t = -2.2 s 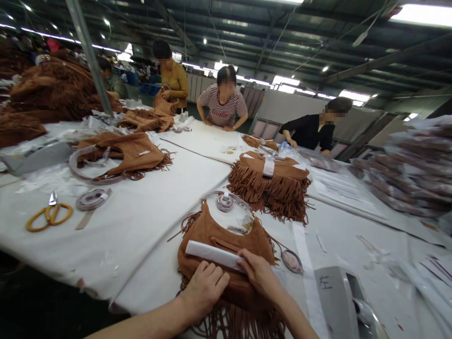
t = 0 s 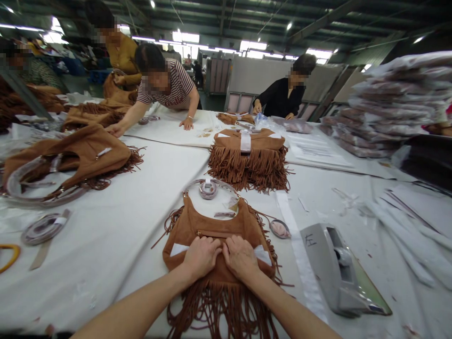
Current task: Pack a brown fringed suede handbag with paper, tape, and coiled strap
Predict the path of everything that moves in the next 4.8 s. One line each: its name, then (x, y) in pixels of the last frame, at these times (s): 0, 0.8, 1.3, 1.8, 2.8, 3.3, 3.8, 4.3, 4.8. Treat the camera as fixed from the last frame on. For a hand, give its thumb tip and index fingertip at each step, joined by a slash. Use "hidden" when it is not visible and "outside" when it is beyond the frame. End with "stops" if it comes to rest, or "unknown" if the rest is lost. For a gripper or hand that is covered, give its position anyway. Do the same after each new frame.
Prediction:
left hand: (219, 248)/(216, 250) (215, 253)/(222, 254) (211, 271)/(221, 267) (210, 291)/(220, 265) (191, 280)/(214, 270) (217, 286)/(218, 268) (211, 252)/(217, 251) (221, 299)/(223, 249) (200, 282)/(221, 251)
right hand: (228, 244)/(229, 247) (225, 239)/(225, 244) (222, 283)/(223, 261) (232, 291)/(223, 263) (233, 292)/(227, 269) (218, 285)/(212, 265) (218, 285)/(212, 262) (215, 275)/(214, 260) (211, 278)/(214, 261)

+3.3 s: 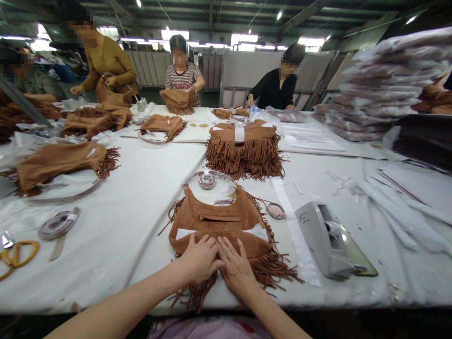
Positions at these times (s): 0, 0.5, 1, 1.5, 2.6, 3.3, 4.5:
translucent tissue paper band: (295, 226) (295, 226) (295, 226) (295, 226) (292, 211) (279, 236) (237, 245)
left hand: (220, 259)/(221, 246) (214, 234)/(219, 233) (224, 270)/(224, 230) (205, 260)/(223, 232) (207, 245)/(225, 235) (205, 263)/(224, 232) (215, 244)/(223, 233)
right hand: (221, 261)/(215, 244) (222, 261)/(215, 242) (218, 253)/(216, 240) (215, 255)/(217, 240) (282, 199)/(288, 201) (273, 218)/(269, 221) (239, 240)/(236, 244)

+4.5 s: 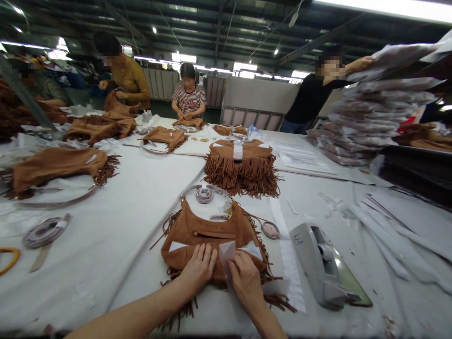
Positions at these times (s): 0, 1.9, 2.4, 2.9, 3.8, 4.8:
brown fringed suede handbag: (212, 247) (219, 237) (221, 234) (218, 235) (215, 248) (211, 247)
folded white paper strip: (214, 249) (220, 236) (222, 233) (221, 231) (215, 246) (215, 246)
translucent tissue paper band: (230, 264) hidden hidden (215, 297) (212, 301) (221, 211)
left hand: (207, 262)/(216, 250) (205, 253)/(218, 238) (205, 251)/(220, 237) (205, 245)/(218, 238) (204, 260)/(216, 248) (221, 286)/(217, 249)

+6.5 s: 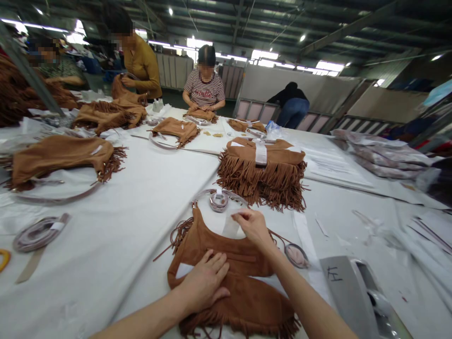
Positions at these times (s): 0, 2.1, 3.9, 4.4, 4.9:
brown fringed suede handbag: (226, 276) (235, 285) (232, 283) (231, 279) (232, 275)
translucent tissue paper band: (232, 226) (231, 271) (228, 287) (229, 274) (228, 276)
left hand: (230, 293)/(231, 264) (226, 338)/(228, 301) (224, 333)/(233, 312) (224, 332)/(234, 311) (228, 313)/(227, 310)
right hand: (235, 215)/(231, 216) (244, 317)/(226, 300) outside unknown

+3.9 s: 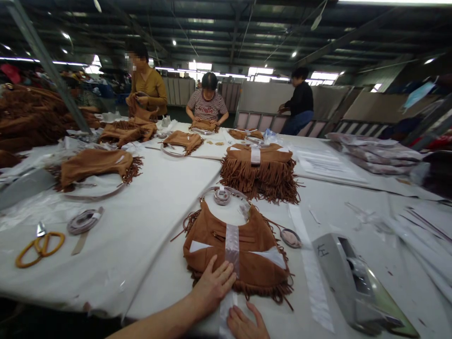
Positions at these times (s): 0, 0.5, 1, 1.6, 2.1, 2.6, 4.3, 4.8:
translucent tissue paper band: (232, 256) (232, 247) (231, 246) (232, 246) (232, 247) (233, 240) hidden hidden
piece of clear tape: hidden hidden hidden hidden hidden hidden (387, 312) outside
left hand: (229, 288)/(236, 274) (229, 287)/(236, 272) (232, 275)/(231, 273) (225, 256)/(228, 260) (223, 255)/(227, 252) (246, 283)/(241, 250) unknown

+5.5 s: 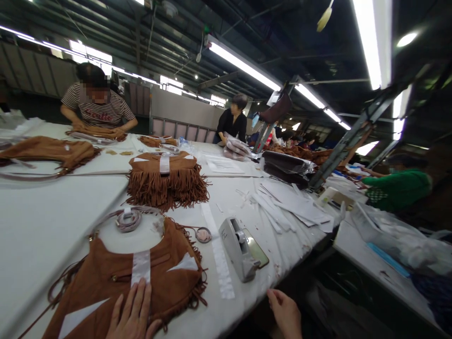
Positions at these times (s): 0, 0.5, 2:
piece of clear tape: (268, 290) (185, 279) (140, 248)
left hand: (155, 314)/(150, 286) (155, 306)/(149, 277) (158, 305)/(149, 273)
right hand: (266, 286)/(265, 293) (189, 276)/(190, 285) (135, 241)/(136, 229)

